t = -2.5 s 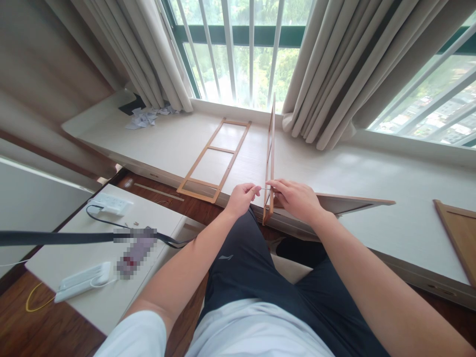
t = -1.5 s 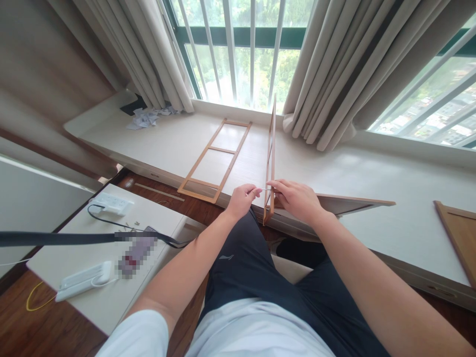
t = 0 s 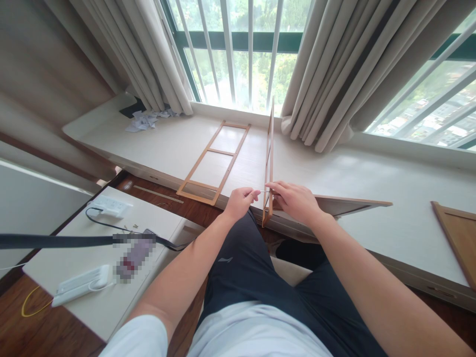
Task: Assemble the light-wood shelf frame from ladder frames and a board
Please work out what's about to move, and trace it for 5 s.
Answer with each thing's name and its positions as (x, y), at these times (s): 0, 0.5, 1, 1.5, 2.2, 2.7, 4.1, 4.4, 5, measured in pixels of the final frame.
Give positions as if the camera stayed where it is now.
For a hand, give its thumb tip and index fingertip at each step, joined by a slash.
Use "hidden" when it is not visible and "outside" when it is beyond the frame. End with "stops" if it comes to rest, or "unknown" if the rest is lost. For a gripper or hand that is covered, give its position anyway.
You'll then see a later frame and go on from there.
small metal screwdriver: (261, 191) (260, 191) (259, 191) (254, 187) (271, 204) (273, 205) (303, 259) (310, 260) (319, 249)
left hand: (260, 190)/(257, 202) (261, 190)/(258, 200) (259, 191)/(256, 201) (254, 185)/(251, 196) (270, 204)/(268, 217) (271, 203)/(267, 216) (299, 259)/(296, 277) (307, 264)/(305, 275) (296, 250)/(292, 256)
right hand: (278, 195)/(266, 186) (279, 195)/(266, 186) (278, 195)/(266, 186) (278, 195)/(265, 185) (278, 194)/(273, 179) (280, 194)/(273, 179) (303, 262)/(293, 250) (311, 260)/(298, 258) (330, 244)/(314, 245)

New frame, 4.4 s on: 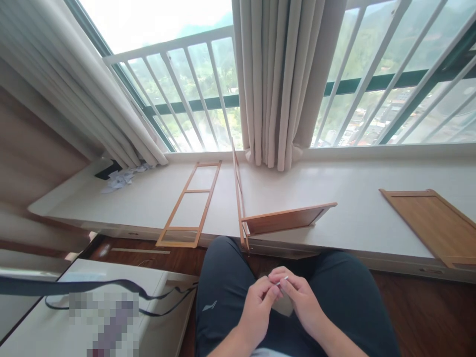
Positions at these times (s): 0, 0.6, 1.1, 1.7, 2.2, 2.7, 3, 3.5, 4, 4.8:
light-wood shelf board: (286, 219) (286, 219) (292, 219) (283, 220) (279, 218) stops
small metal screwdriver: (283, 281) (292, 267) stops
left hand: (279, 286)/(283, 300) (272, 274)/(273, 282) (250, 247)/(242, 242) (236, 235)/(238, 234) (230, 231)/(231, 226) (235, 241)/(231, 234) (234, 245)/(231, 240) (237, 244)/(234, 241) stops
right hand: (282, 281)/(272, 283) (298, 259)/(289, 264) (295, 257)/(286, 262) (293, 257)/(285, 263) (294, 257)/(286, 263) (294, 257)/(285, 264) (293, 258)/(285, 264) (291, 258)/(285, 265) stops

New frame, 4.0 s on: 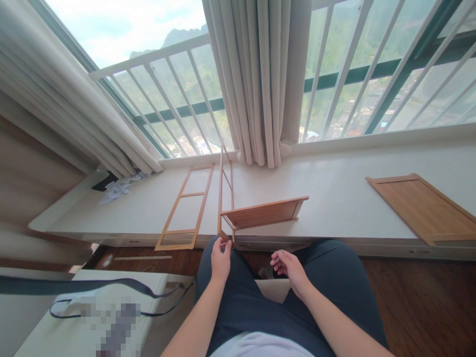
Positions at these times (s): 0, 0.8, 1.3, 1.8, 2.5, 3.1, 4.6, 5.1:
light-wood ladder frame: (226, 192) (226, 193) (226, 193) (226, 194) (232, 193) (235, 197) stops
light-wood shelf board: (265, 213) (265, 213) (265, 214) (265, 214) (274, 210) (285, 210) stops
left hand: (230, 240)/(228, 239) (230, 240)/(228, 239) (230, 239)/(229, 238) (231, 239)/(230, 238) (241, 242)/(242, 239) (215, 250)/(217, 243) unknown
right hand: (276, 251)/(273, 258) (276, 252)/(273, 258) (276, 252)/(273, 259) (275, 252)/(273, 259) (276, 252)/(273, 260) (276, 258)/(275, 267) (266, 262)/(269, 271) (265, 263)/(269, 272)

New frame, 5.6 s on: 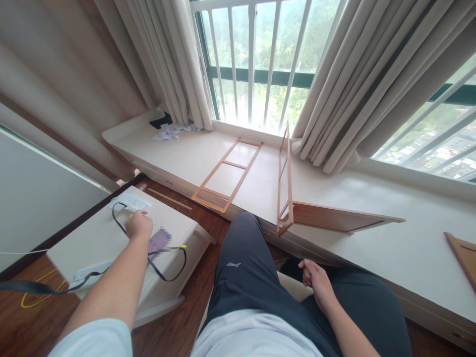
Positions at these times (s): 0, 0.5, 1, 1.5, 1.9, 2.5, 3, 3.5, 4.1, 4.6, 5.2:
light-wood ladder frame: (286, 181) (286, 181) (285, 182) (296, 193) (302, 194) (319, 194) (325, 187) (310, 171) (306, 159) (294, 144) (295, 142)
light-wood shelf board: (341, 219) (341, 219) (337, 216) (355, 226) (363, 226) (385, 227) (336, 229) (324, 222) (320, 210) (320, 184) (326, 180)
right hand: (305, 258)/(301, 267) (305, 257)/(301, 267) (308, 256)/(301, 259) (299, 252)/(299, 246) (309, 247)/(304, 250) (337, 242)/(324, 250) (371, 211)/(362, 222) (374, 189)/(375, 199) (362, 171)/(363, 180) (362, 165)/(362, 175) (369, 179)/(365, 191)

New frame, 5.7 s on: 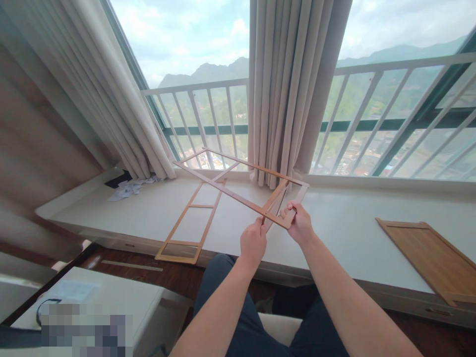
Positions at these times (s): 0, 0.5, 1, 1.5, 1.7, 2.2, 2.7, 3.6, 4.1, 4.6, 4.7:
light-wood ladder frame: (239, 182) (238, 183) (239, 182) (239, 182) (238, 182) (238, 182) (238, 183) (228, 184) (223, 185) stops
left hand: (263, 226)/(263, 219) (251, 223)/(252, 222) (266, 211)/(268, 215) (268, 212)/(268, 216) (270, 214)/(271, 215) (266, 211)/(275, 211) (266, 219)/(270, 207) (273, 219)/(272, 214) (276, 219)/(274, 208) (281, 221)/(273, 214) (280, 220)/(272, 214)
right hand: (290, 199)/(293, 210) (288, 200)/(291, 208) (289, 199)/(291, 208) (289, 199)/(291, 208) (289, 199)/(291, 208) (288, 199)/(290, 207) (288, 199)/(291, 207) (290, 195)/(293, 203) (285, 192)/(288, 200) unknown

